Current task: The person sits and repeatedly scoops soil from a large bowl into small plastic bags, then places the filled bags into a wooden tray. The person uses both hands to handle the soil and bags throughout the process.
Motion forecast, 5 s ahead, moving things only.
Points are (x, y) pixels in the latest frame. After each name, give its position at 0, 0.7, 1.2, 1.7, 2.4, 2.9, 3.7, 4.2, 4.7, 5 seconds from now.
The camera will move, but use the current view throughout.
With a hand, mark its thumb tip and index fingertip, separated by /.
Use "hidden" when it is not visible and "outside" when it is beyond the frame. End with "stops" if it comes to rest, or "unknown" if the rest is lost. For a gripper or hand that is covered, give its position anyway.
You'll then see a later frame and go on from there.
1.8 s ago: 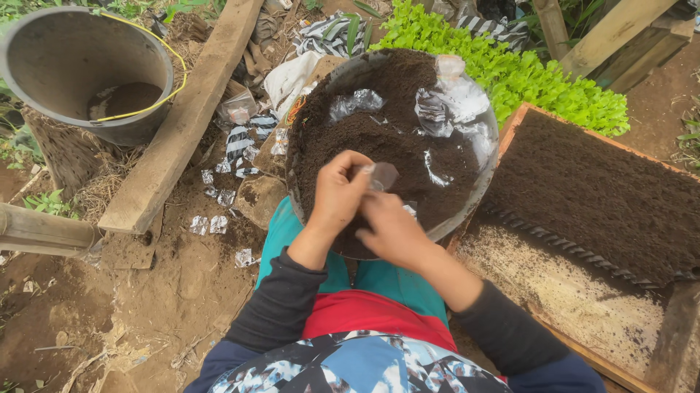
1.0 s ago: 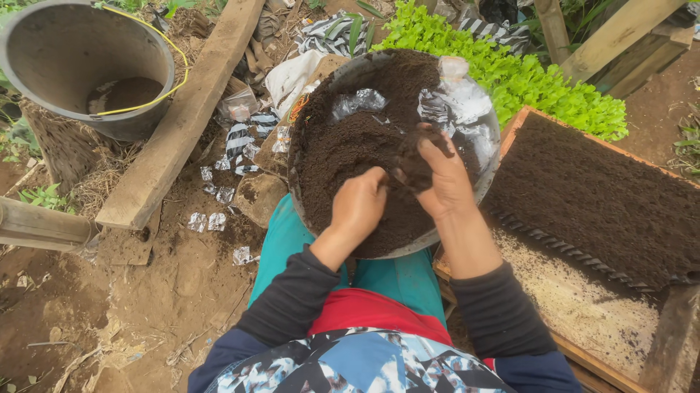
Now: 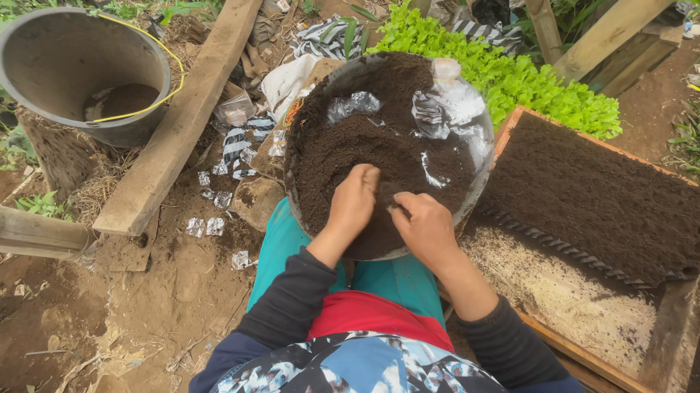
small clear plastic bag: (383, 198) (359, 186) (365, 186) (355, 183) (393, 172) (670, 266) hidden hidden hidden hidden
small clear plastic bag: hidden hidden hidden hidden hidden hidden hidden hidden (472, 173) (439, 168)
left hand: (372, 170)/(375, 169) (330, 158)/(362, 170) (333, 162)/(362, 164) (334, 152)/(351, 170) (355, 148)/(386, 155) (386, 166)/(392, 177) (383, 168)/(381, 161) (344, 170)/(345, 172) (369, 176)/(375, 181) (366, 178)/(373, 184)
right hand: (395, 209)/(394, 199) (384, 155)/(390, 140) (384, 161)/(386, 145) (350, 200)/(344, 182) (389, 182)/(406, 164) (681, 262)/(689, 260) (669, 262)/(670, 247) (442, 180)/(446, 181) (469, 175)/(462, 169) (451, 179)/(455, 176)

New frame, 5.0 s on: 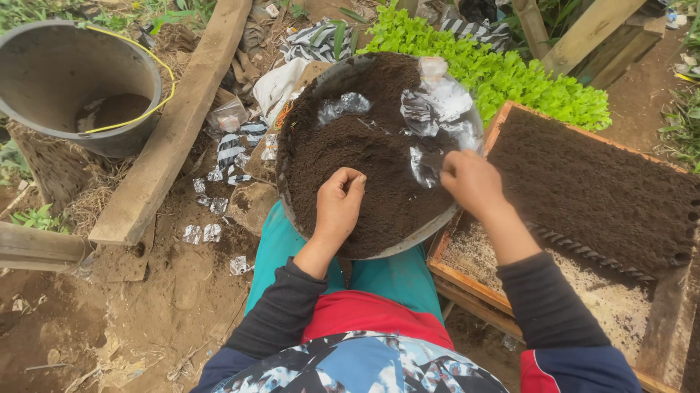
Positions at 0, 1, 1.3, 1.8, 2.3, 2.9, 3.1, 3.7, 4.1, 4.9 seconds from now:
small clear plastic bag: (431, 167) (389, 189) (384, 193) (338, 181) (369, 179) (367, 189) (367, 187) (350, 178) (355, 182) (369, 191)
left hand: (358, 179)/(366, 185) (387, 179)/(394, 192) (378, 190)/(381, 182) (327, 165)/(325, 161) (366, 192)/(365, 188) (372, 196)/(381, 187) (370, 194)/(381, 181) (351, 175)/(360, 171) (357, 177)/(368, 173) (360, 186)/(373, 179)
right hand: (443, 177)/(446, 174) (393, 207)/(396, 185) (389, 198)/(384, 192) (328, 196)/(325, 180) (389, 130)/(393, 122) (393, 171)/(397, 151) (400, 171)/(403, 154) (367, 225)/(375, 207) (395, 150)/(396, 139) (381, 205)/(379, 200)

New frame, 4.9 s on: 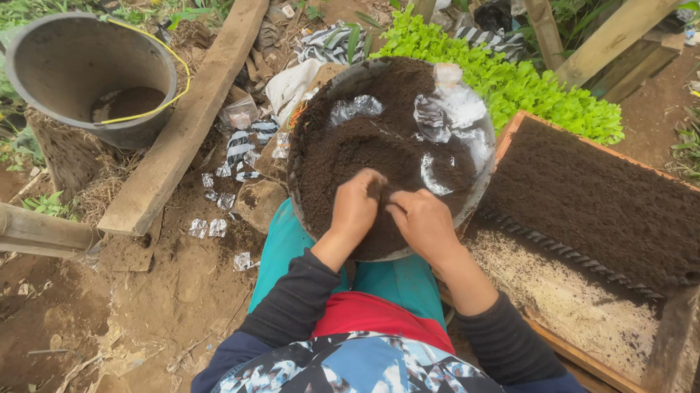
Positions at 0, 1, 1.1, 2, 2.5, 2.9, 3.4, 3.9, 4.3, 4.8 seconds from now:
small clear plastic bag: (381, 193) (371, 195) (373, 194) (668, 268) (688, 299) hidden hidden hidden hidden hidden
small clear plastic bag: hidden hidden hidden hidden hidden hidden hidden (444, 181) (406, 196) (376, 189)
left hand: (372, 188)/(385, 182) (341, 171)/(366, 181) (342, 170)/(364, 179) (380, 167)/(386, 177) (389, 171)/(387, 183) (389, 168)/(390, 177) (358, 169)/(363, 183) (431, 204)/(426, 193) (410, 187)/(412, 201) (374, 178)/(381, 173)
right hand: (392, 208)/(390, 203) (389, 143)/(402, 135) (386, 149)/(400, 135) (684, 262)/(698, 260) (699, 294)/(693, 287) (666, 263)/outside (447, 191)/(450, 191) (465, 186)/(465, 184) (417, 204)/(415, 197) (374, 209)/(373, 198)

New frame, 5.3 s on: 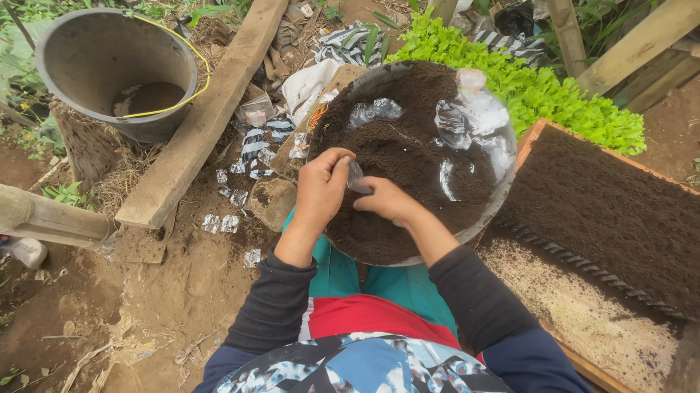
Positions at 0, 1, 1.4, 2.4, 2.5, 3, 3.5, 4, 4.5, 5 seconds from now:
small clear plastic bag: (357, 178) (404, 198) (384, 193) (389, 191) (390, 192) (556, 205) outside outside hidden hidden
left hand: (343, 158)/(355, 153) (403, 204)/(418, 200) (373, 166)/(387, 181) (360, 170)/(379, 177) (359, 162)/(376, 170) (405, 170)/(410, 177) (404, 177)/(404, 187) (410, 180)/(410, 191) (398, 177)/(401, 186) (365, 173)/(371, 185)
right hand: (351, 203)/(351, 185) (431, 211)/(418, 205) (395, 213)/(390, 188) (402, 162)/(412, 144) (409, 166)/(417, 155) (564, 211)/(582, 204) outside outside (682, 268)/(678, 255) (458, 200)/(462, 200)

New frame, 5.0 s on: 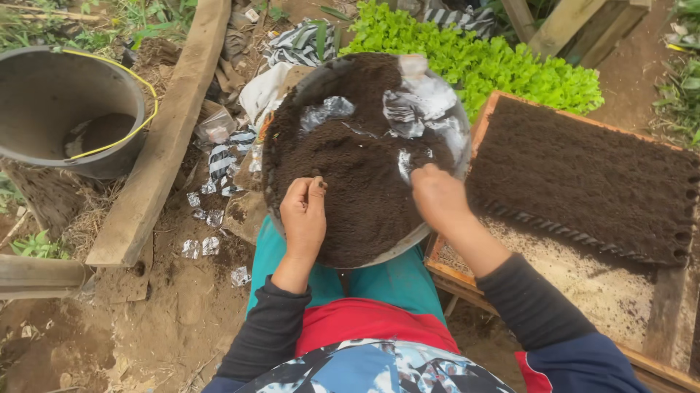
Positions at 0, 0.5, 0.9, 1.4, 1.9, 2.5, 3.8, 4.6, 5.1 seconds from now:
small clear plastic bag: hidden (416, 184) (397, 210) (381, 213) (391, 188) (388, 200) (325, 171) (355, 194) (357, 192)
left hand: (314, 179)/(323, 189) (400, 203)/(399, 196) (392, 213)/(394, 215) (381, 210)/(384, 215) (328, 201)/(328, 202) (387, 194)/(382, 204) (315, 166)/(318, 157) (357, 201)/(365, 196) (362, 194)/(369, 195)
right hand: (417, 188)/(421, 187) (434, 190)/(438, 186) (424, 195)/(426, 191) (392, 207)/(383, 207) (405, 190)/(407, 194) (397, 190)/(397, 195) (328, 177)/(330, 153) (366, 150)/(373, 134) (389, 199)/(370, 193)

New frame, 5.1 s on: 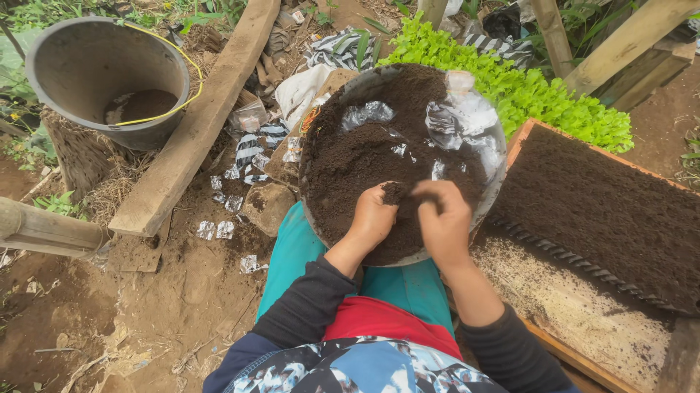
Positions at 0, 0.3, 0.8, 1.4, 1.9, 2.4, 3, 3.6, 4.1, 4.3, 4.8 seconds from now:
small clear plastic bag: (393, 193) (388, 196) (368, 187) (381, 193) (494, 199) (488, 227) hidden hidden hidden hidden hidden
flat clear plastic bags: hidden hidden hidden hidden hidden hidden hidden (458, 162) (458, 182) (447, 184) (464, 161)
left hand: (397, 196)/(404, 198) (378, 183)/(385, 176) (362, 154)/(367, 168) (349, 168)/(373, 175) (373, 167)/(387, 181) (384, 176)/(394, 192) (380, 177)/(387, 192) (374, 179)/(378, 190) (436, 176)/(433, 178) (434, 194)/(436, 193) (361, 173)/(366, 181)
right hand: (429, 202)/(413, 193) (405, 211)/(402, 200) (378, 207)/(376, 190) (397, 162)/(411, 146) (492, 205)/(506, 198) (488, 229)/(490, 220) (509, 201)/(514, 193) (469, 166)/(479, 170) (480, 184)/(478, 181) (478, 172)/(473, 171) (420, 196)/(415, 177)

